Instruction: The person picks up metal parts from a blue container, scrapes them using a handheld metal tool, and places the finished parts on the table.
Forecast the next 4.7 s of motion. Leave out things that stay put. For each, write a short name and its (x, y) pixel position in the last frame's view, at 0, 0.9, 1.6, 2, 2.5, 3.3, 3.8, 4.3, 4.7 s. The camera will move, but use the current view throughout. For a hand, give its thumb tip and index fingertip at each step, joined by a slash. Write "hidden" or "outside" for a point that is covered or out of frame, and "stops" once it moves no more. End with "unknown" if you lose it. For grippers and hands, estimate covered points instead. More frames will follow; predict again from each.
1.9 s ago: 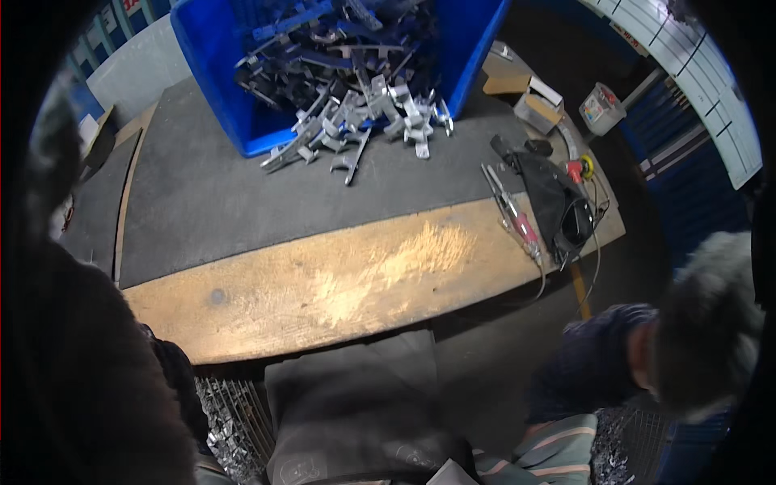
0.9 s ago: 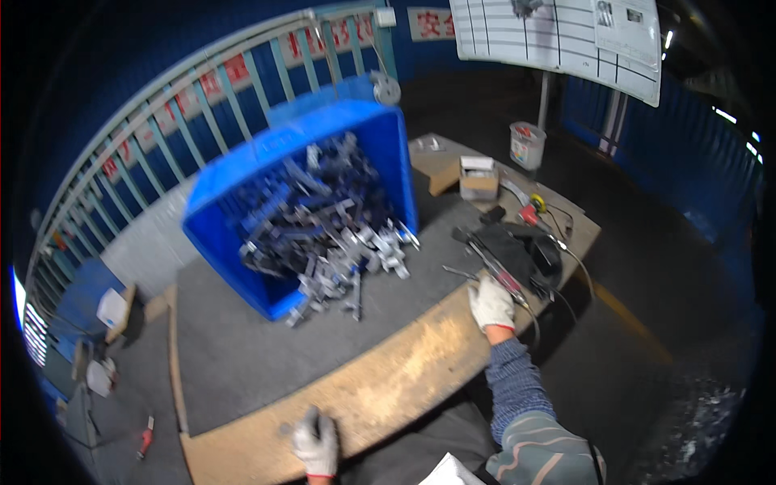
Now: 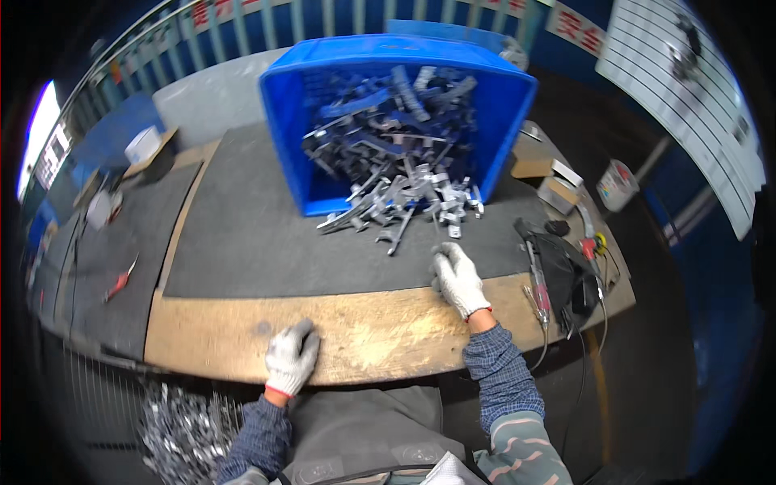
thin metal scraper tool: (438, 235) (401, 259) (371, 302) (355, 324) (332, 343) (314, 367) (312, 358) (327, 361) (340, 341)
curved metal bracket: (343, 218) (343, 218) (343, 318) (354, 377) (319, 369) (316, 369) (261, 341) (303, 386) (320, 360)
left hand: (314, 337)/(308, 326) (342, 240)/(337, 213) (342, 321)/(345, 307) (360, 375)/(352, 348) (323, 364)/(317, 342) (310, 373)/(311, 337) (255, 331)/(247, 316) (307, 384)/(305, 350) (332, 358)/(322, 331)
right hand: (436, 255)/(435, 249) (399, 264)/(406, 260) (385, 280)/(389, 283) (363, 347)/(356, 338) (367, 367)/(358, 347) (342, 375)/(322, 367) (346, 380)/(335, 360) (356, 373)/(343, 355) (355, 362)/(348, 352)

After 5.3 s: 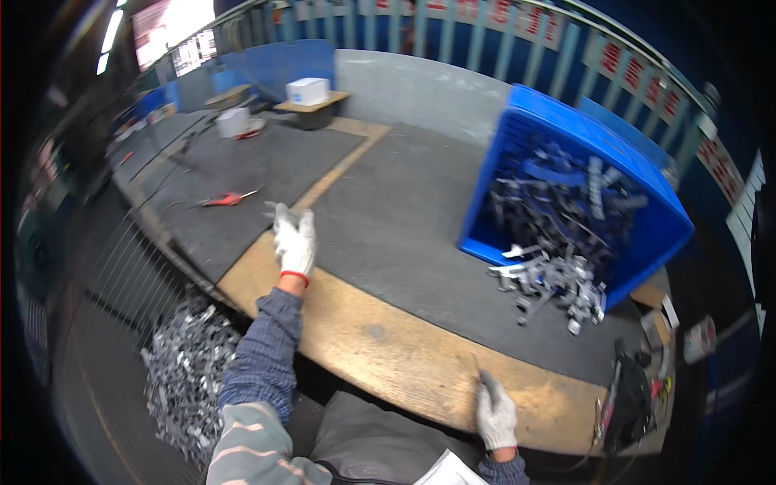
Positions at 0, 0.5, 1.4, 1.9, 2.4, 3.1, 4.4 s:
thin metal scraper tool: (478, 367) (469, 372) (467, 354) (456, 362) (453, 365) (445, 373) (480, 364)
curved metal bracket: (281, 215) (265, 228) stops
curved metal bracket: (515, 269) (522, 269) (454, 342) (450, 352) (412, 322) (409, 302) (310, 219)
curved metal bracket: hidden hidden (538, 301) (538, 301) (538, 301) (538, 301) (492, 271)
left hand: (311, 216)/(297, 208) (517, 280)/(522, 254) (453, 351)/(461, 331) (436, 353)/(454, 328) (416, 318)/(413, 297) (394, 311)/(402, 290) (484, 282)/(486, 258)
right hand: (484, 387)/(485, 374) (472, 393)/(476, 376) (474, 382)/(476, 358) (471, 383)/(469, 363) (463, 394)/(463, 374) (455, 395)/(455, 376) (480, 387)/(484, 369)

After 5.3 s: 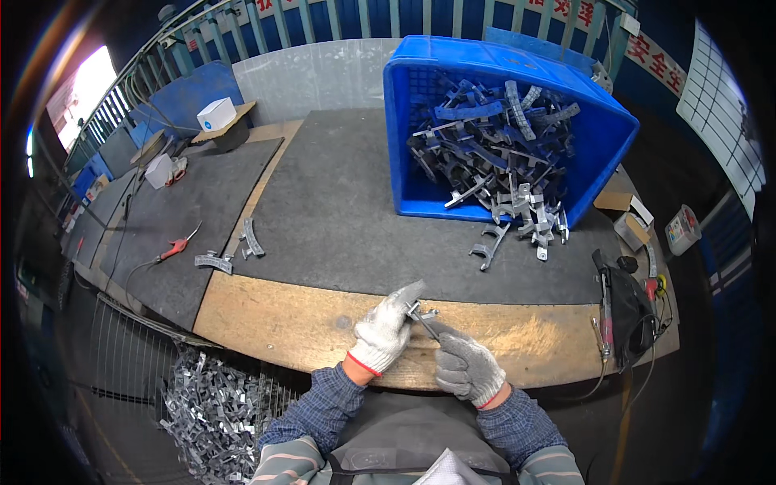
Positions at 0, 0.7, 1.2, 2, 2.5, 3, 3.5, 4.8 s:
thin metal scraper tool: (428, 326) (427, 334) (426, 335) (442, 334) (445, 329) (454, 329) (487, 282) (445, 324)
curved metal bracket: (418, 314) (420, 327) (375, 302) (318, 239) (239, 224) stops
curved metal bracket: (492, 246) (492, 246) (492, 246) (492, 246) (492, 246) (488, 234) (463, 323) (401, 306)
left hand: (400, 321)/(420, 287) (411, 325)/(417, 297) (376, 298)/(367, 277) (322, 260)/(319, 241) (399, 234)/(394, 215) (476, 254)/(478, 237) (457, 343)/(455, 316) (410, 302)/(398, 279)
right hand: (447, 339)/(427, 326) (442, 358)/(435, 336) (447, 362)/(439, 340) (456, 354)/(453, 340) (458, 346)/(456, 333) (464, 348)/(461, 335) (485, 310)/(475, 302) (466, 356)/(457, 331)

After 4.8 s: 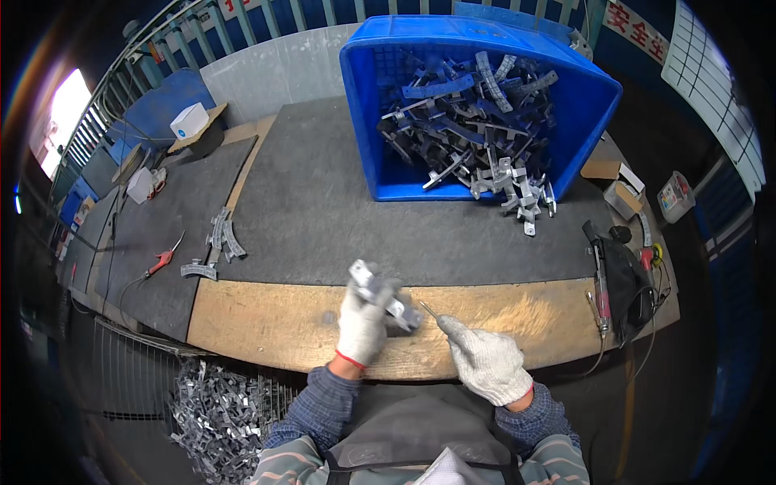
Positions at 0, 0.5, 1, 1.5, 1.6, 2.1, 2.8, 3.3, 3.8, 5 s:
thin metal scraper tool: (430, 312) (423, 314) (446, 311) (465, 308) (460, 310) (457, 311) (456, 309) (452, 290) (409, 301) hidden
curved metal bracket: (384, 296) (389, 313) (440, 333) (237, 234) (217, 228) (212, 221) stops
curved metal bracket: (446, 170) (446, 170) (446, 170) (446, 170) (446, 170) (447, 166) (424, 227) (404, 282) (402, 314) (403, 339)
left hand: (393, 291)/(380, 269) (394, 312)/(379, 278) (431, 337)/(433, 299) (251, 234)/(246, 236) (239, 218)/(231, 216) (452, 187)/(446, 159) (416, 246)/(410, 221) (396, 287)/(398, 248) (404, 311)/(403, 286) (410, 339)/(399, 293)
right hand: (456, 343)/(444, 318) (445, 341)/(437, 319) (445, 334)/(435, 326) (477, 326)/(474, 312) (473, 327)/(470, 313) (466, 332)/(463, 313) (466, 332)/(463, 313) (463, 318)/(460, 296) (434, 328)/(421, 303) (425, 330)/(410, 327)

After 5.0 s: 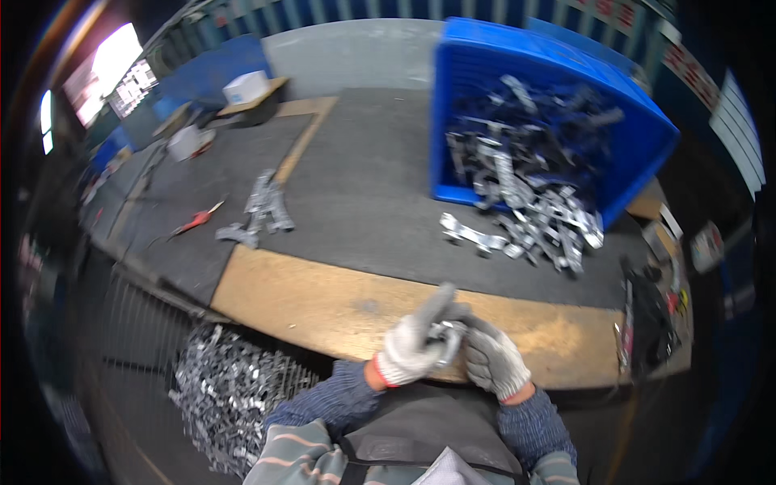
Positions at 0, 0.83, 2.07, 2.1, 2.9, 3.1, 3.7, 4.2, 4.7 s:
thin metal scraper tool: hidden (459, 321) (471, 310) (470, 311) (471, 317) (464, 317) (475, 311) (482, 307) (475, 306)
curved metal bracket: (446, 339) (261, 188) stops
curved metal bracket: (473, 235) (473, 235) (453, 298) (454, 298) (413, 277) (416, 285) (466, 315) (313, 218) (286, 219)
left hand: (452, 340)/(451, 294) (387, 230)/(385, 202) (461, 307)/(467, 287) (462, 308)/(468, 288) (416, 267)/(415, 252) (421, 277)/(417, 260) (472, 320)/(472, 289) (327, 234)/(308, 221) (506, 190)/(470, 181)
right hand: (467, 334)/(451, 329) (475, 341)/(471, 326) (486, 335)/(482, 307) (485, 336)/(480, 308) (486, 346)/(481, 320) (479, 345)/(474, 321) (460, 341)/(455, 341) (488, 330)/(484, 311) (484, 332)/(483, 310)

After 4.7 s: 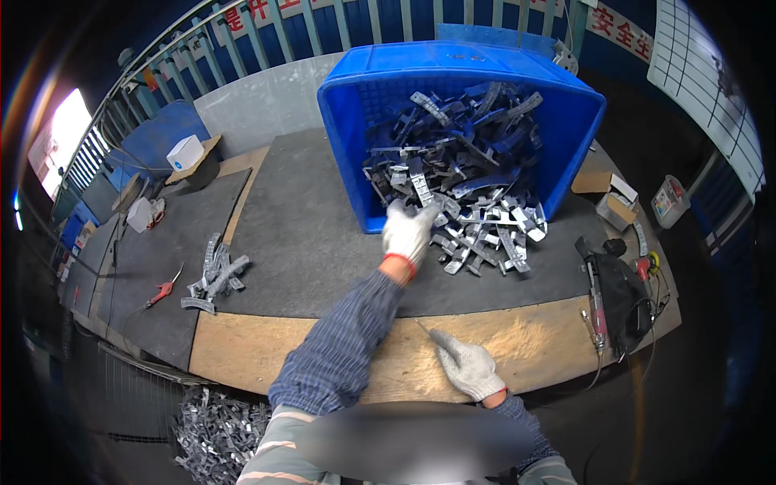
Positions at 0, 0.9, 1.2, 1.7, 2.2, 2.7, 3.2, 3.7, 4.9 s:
thin metal scraper tool: (426, 329) (428, 329) (441, 323) (410, 338) (415, 351) (409, 363) (419, 351) (405, 357) (426, 335)
curved metal bracket: (421, 188) (385, 283) (392, 265) (405, 330) (410, 342) (365, 321) (376, 348) (378, 314) (250, 251)
left hand: (432, 209)/(398, 207) (372, 301)/(369, 282) (379, 282)/(380, 255) (410, 332)/(413, 306) (400, 343)/(413, 311) (372, 318)/(368, 298) (383, 345)/(382, 322) (370, 326)/(374, 299) (452, 275)/(459, 258)
right hand: (440, 352)/(435, 331) (442, 350)/(438, 331) (451, 349)/(448, 328) (434, 362)/(420, 336) (434, 361)/(412, 350) (434, 384)/(417, 362) (432, 368)/(423, 348) (426, 372)/(416, 357) (441, 357)/(435, 339)

